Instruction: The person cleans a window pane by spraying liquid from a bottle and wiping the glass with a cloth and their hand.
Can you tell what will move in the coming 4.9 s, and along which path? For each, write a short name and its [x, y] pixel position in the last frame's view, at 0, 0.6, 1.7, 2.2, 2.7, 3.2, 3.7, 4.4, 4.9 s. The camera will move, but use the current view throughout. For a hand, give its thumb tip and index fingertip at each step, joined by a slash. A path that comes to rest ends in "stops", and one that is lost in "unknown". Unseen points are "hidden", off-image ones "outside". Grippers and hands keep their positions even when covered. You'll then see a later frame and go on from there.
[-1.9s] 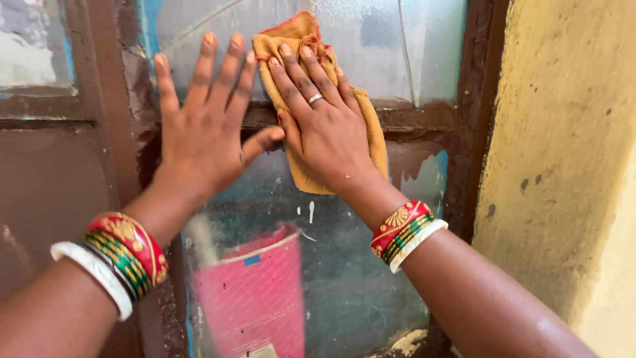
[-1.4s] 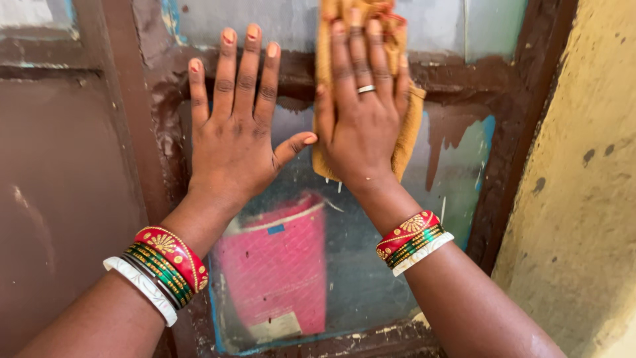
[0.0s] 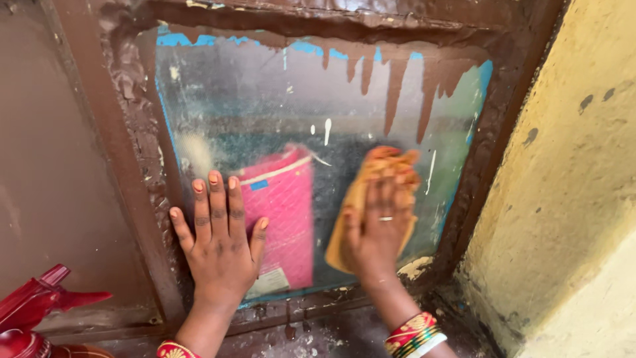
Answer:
orange cleaning cloth: [376, 209] [345, 230] [348, 188] [398, 179] [326, 236] [363, 224] [282, 223] [230, 235] [240, 233]
red-topped spray bottle: [30, 333] [30, 333] [30, 333] [30, 333] [30, 333] [30, 333] [30, 333] [30, 333] outside
left hand: [265, 221]/[231, 182] [258, 233]/[231, 195] [269, 241]/[240, 204] [280, 217]/[241, 176] [286, 225]/[240, 177] [279, 228]/[245, 190] [208, 283]/[180, 224] [4, 326]/outside [18, 340]/outside
right hand: [348, 209]/[373, 175] [318, 233]/[337, 199] [317, 199]/[337, 160] [366, 182]/[390, 146] [301, 250]/[303, 213] [343, 223]/[363, 192] [256, 230]/[257, 193] [214, 234]/[216, 194] [221, 235]/[221, 199]

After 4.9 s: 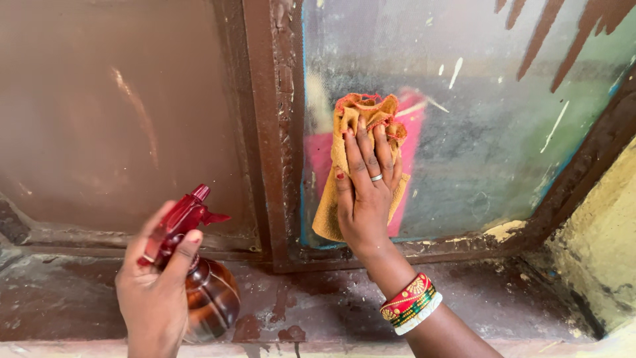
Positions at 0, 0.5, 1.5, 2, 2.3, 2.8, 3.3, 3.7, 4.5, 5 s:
orange cleaning cloth: [363, 167] [384, 168] [521, 176] [524, 172] [525, 168] [415, 111] [510, 144] [411, 114] [414, 105] [470, 173]
red-topped spray bottle: [193, 271] [198, 278] [365, 273] [371, 274] [364, 284] [317, 285] [308, 285] [304, 234] [293, 229] [293, 230]
left hand: [190, 236]/[162, 206] [226, 272]/[221, 218] [401, 253]/[386, 207] [414, 253]/[398, 210] [401, 261]/[391, 216] [345, 268]/[333, 202] [334, 270]/[329, 209] [335, 216]/[329, 144] [332, 201]/[332, 159] [323, 202]/[320, 187]
right hand: [343, 168]/[349, 132] [358, 173]/[362, 138] [504, 171]/[524, 143] [506, 168]/[529, 139] [506, 164]/[530, 134] [380, 126]/[397, 84] [494, 137]/[535, 110] [374, 123]/[394, 83] [376, 116]/[397, 73] [439, 172]/[466, 142]

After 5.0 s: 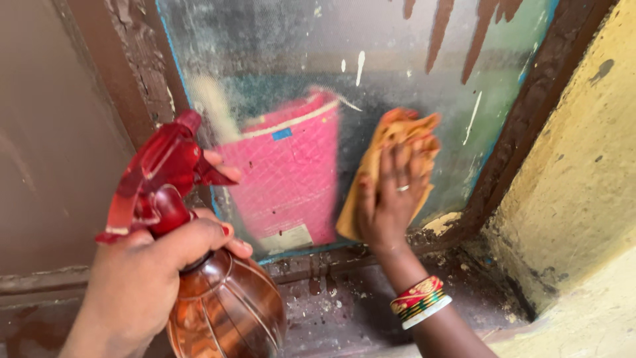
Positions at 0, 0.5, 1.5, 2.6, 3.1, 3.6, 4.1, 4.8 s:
orange cleaning cloth: [392, 174] [277, 122] [290, 177] [387, 166] [271, 132] [378, 183] [256, 109] [366, 175]
red-topped spray bottle: [199, 259] [155, 282] [189, 267] [230, 276] [189, 284] [191, 280] [139, 293] [132, 319]
left hand: [213, 228]/[214, 209] [177, 253]/[170, 184] [205, 250]/[204, 177] [249, 260]/[247, 197] [211, 271]/[206, 197] [211, 266]/[213, 211] [169, 271]/[154, 180] [162, 300]/[164, 200]
right hand: [362, 175]/[384, 142] [241, 138]/[244, 89] [262, 193]/[259, 157] [356, 168]/[379, 131] [236, 153]/[234, 108] [347, 188]/[367, 156] [215, 117]/[222, 63] [338, 177]/[362, 144]

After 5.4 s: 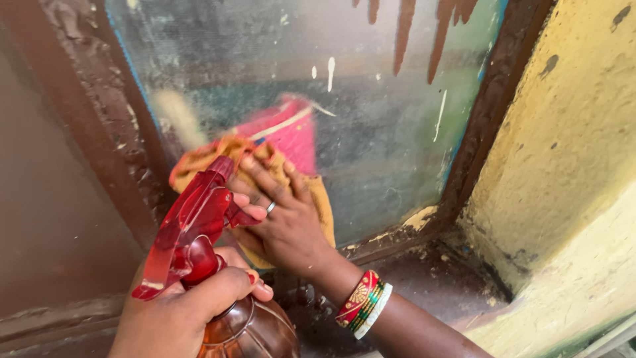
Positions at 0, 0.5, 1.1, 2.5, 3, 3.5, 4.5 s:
orange cleaning cloth: [263, 197] [386, 172] [321, 206] [296, 209] [363, 187] [255, 222] [278, 222]
red-topped spray bottle: [221, 296] [242, 276] [211, 299] outside outside [264, 338] [215, 321]
left hand: [246, 279]/[249, 212] [267, 261]/[257, 192] [231, 279]/[221, 209] outside/[165, 321] [242, 344]/[239, 269] [277, 318]/[260, 250] [240, 296]/[240, 233]
right hand: [232, 224]/[220, 195] [362, 173]/[392, 140] [294, 227]/[303, 182] [260, 211]/[286, 174] [335, 191]/[361, 150] [240, 254]/[223, 219] [242, 253]/[244, 215]

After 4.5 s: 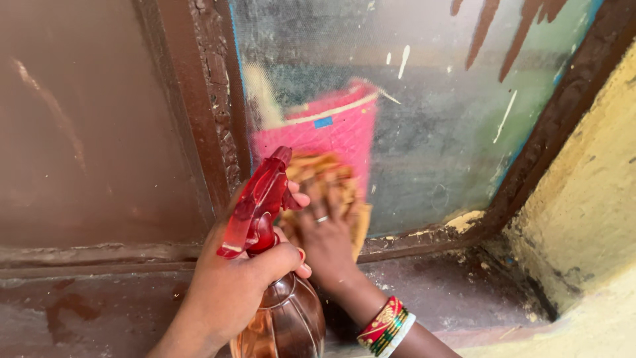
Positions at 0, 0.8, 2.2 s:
orange cleaning cloth: [323, 202] [383, 155] [352, 200]
red-topped spray bottle: [271, 271] [256, 269] [280, 310]
left hand: [295, 253]/[299, 199] [276, 255]/[275, 193] [306, 286]/[301, 217]
right hand: [286, 225]/[294, 191] [346, 167]/[377, 123] [323, 215]/[330, 173]

